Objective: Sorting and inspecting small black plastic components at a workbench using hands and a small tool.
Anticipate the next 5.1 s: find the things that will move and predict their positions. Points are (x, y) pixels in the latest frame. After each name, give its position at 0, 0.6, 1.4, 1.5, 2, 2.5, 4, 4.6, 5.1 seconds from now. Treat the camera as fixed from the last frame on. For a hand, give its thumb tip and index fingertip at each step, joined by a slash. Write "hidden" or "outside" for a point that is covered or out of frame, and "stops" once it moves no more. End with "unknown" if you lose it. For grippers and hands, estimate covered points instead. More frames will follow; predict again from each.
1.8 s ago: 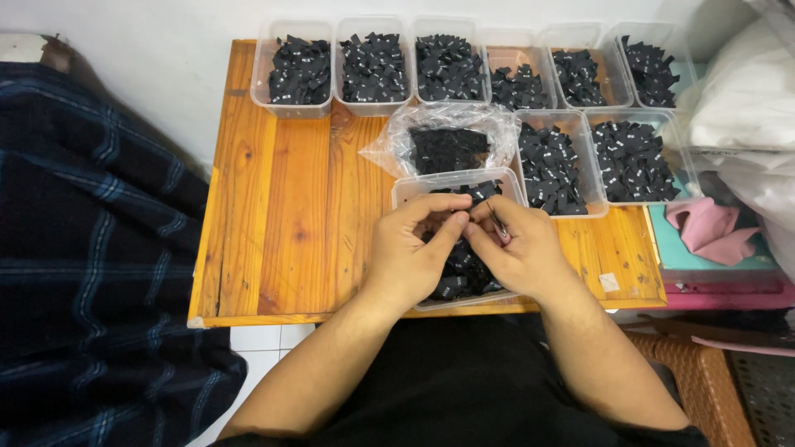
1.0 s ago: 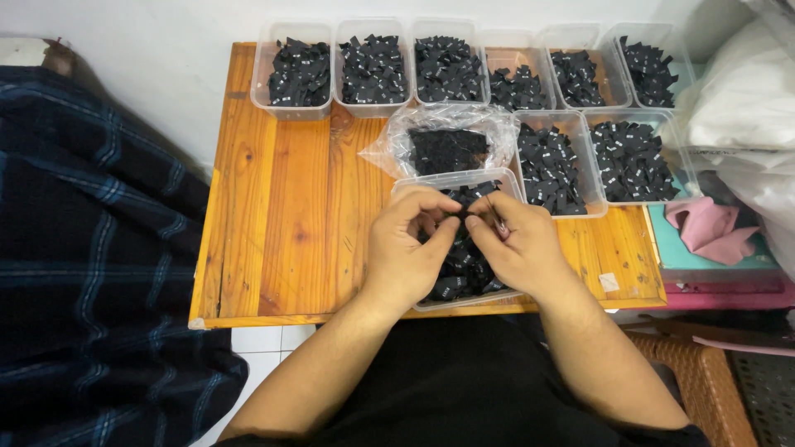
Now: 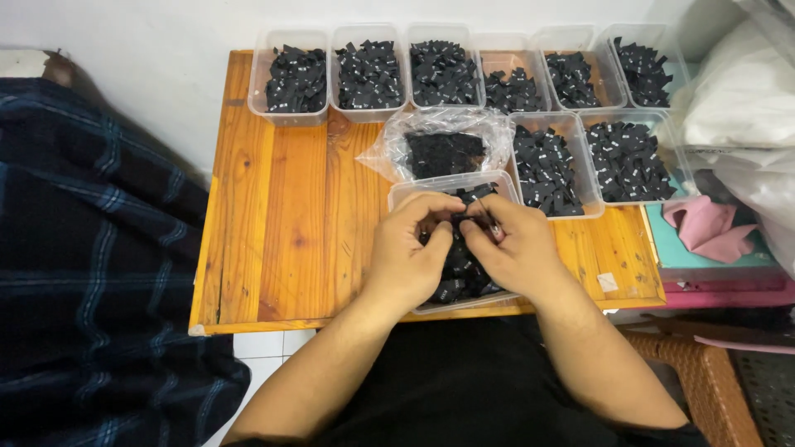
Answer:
right hand: (468, 227)/(467, 221) (467, 230)/(466, 226) (467, 230)/(467, 231) (466, 227)/(468, 231) (463, 227)/(467, 229) (459, 230)/(466, 230) (457, 237)/(468, 238) stops

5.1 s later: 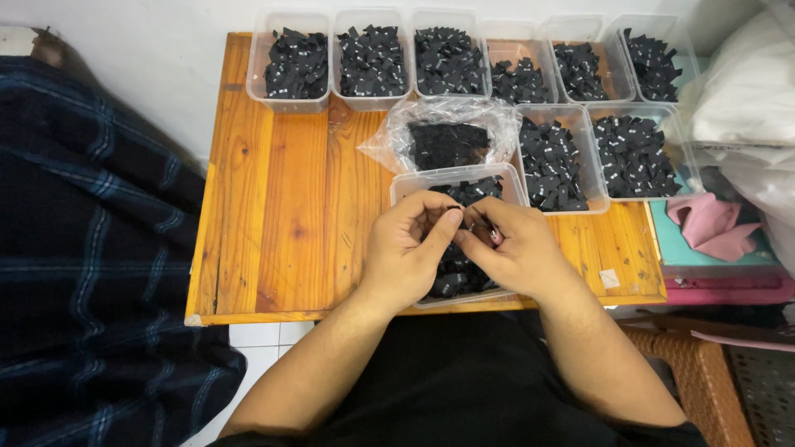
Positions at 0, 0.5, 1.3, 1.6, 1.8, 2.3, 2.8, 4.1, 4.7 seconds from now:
pink-handled thread snips: (492, 231) (490, 232) (484, 234) (484, 234) (484, 234) (483, 234) (489, 233) (506, 220) (508, 225)
right hand: (458, 232)/(468, 231) (458, 234)/(464, 231) (455, 237)/(461, 231) (455, 238)/(460, 229) (456, 238)/(460, 229) (455, 239)/(461, 232) (461, 231)/(463, 232) (462, 228)/(473, 210) (473, 216)/(473, 218)

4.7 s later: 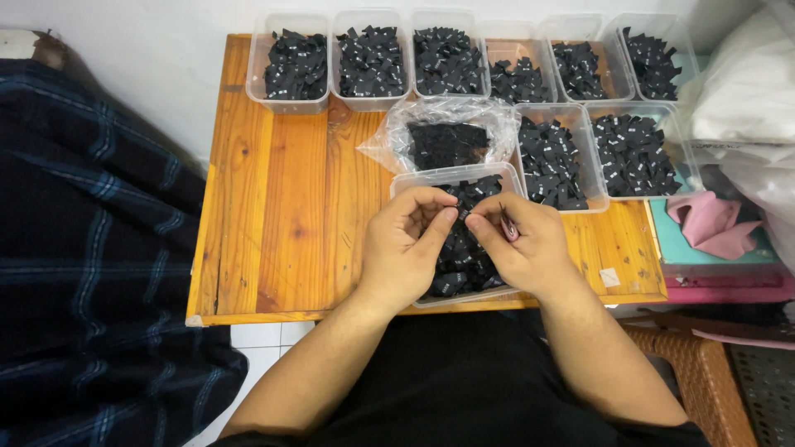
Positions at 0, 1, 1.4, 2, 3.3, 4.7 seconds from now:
left hand: (451, 207)/(455, 198) (461, 212)/(467, 211) (455, 210)/(459, 207) (454, 208)/(459, 204) (452, 210)/(456, 206) (447, 211)/(454, 213)
right hand: (473, 216)/(473, 218) (472, 216)/(471, 222) (475, 214)/(475, 220) (473, 215)/(474, 216) (474, 217)/(475, 220) (458, 229)/(462, 224)

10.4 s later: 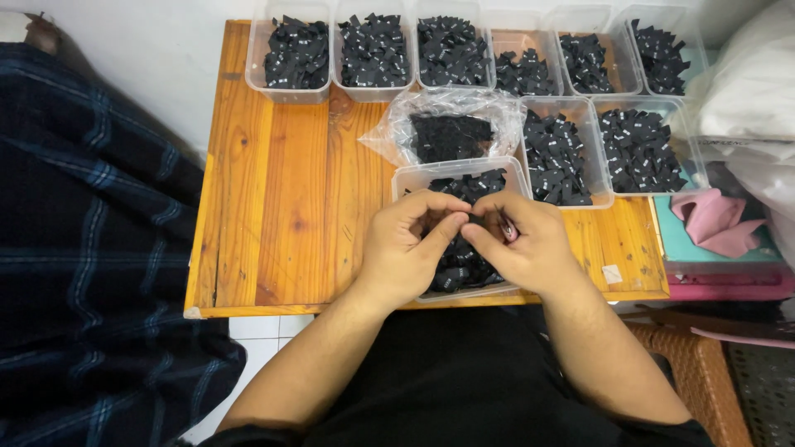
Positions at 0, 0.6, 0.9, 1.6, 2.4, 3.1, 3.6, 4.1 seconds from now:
pink-handled thread snips: (507, 227) (513, 226) (515, 225) (520, 224) (519, 223) (528, 215) stops
left hand: (462, 211)/(468, 205) (458, 208)/(465, 203) (465, 213)/(470, 208) (468, 219)/(470, 215) (470, 224)/(472, 223) (467, 218)/(469, 221) (465, 211)/(479, 210) (470, 222)/(470, 216)
right hand: (467, 227)/(474, 217) (473, 219)/(476, 218) (478, 216)/(479, 214) (482, 217)/(483, 214) (480, 219)/(484, 210) (490, 212)/(490, 203) (492, 205)/(494, 205) (489, 209)/(490, 200)

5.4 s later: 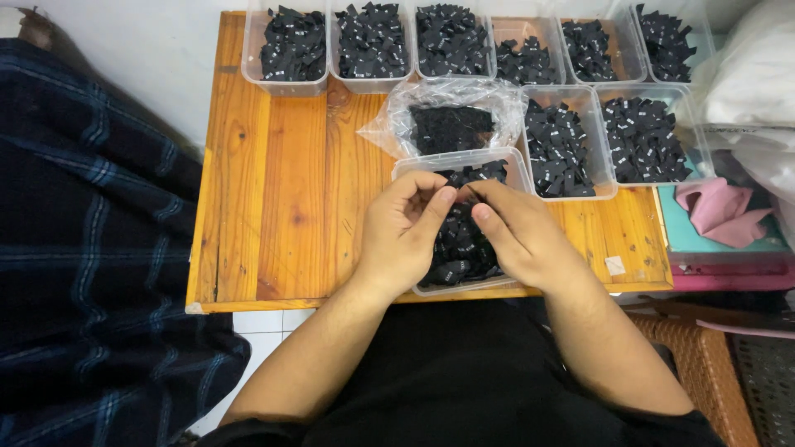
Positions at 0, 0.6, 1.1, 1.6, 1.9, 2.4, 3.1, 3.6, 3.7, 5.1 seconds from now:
pink-handled thread snips: (487, 206) (484, 207) (481, 206) (483, 205) (480, 205) (481, 206) (479, 206) (493, 203) (498, 199) (523, 199)
left hand: (448, 188)/(454, 189) (455, 194)/(459, 190) (455, 194)/(460, 193) (455, 195)/(461, 193) (455, 197)/(462, 196) (459, 197)/(464, 199) stops
right hand: (480, 201)/(455, 199) (473, 204)/(458, 206) (471, 206)/(458, 208) (475, 203)/(461, 206) (471, 207)/(459, 208) (472, 208)/(460, 211) (471, 208)/(461, 214) (483, 195)/(469, 205) (484, 190)/(470, 197) (522, 171)/(495, 171)

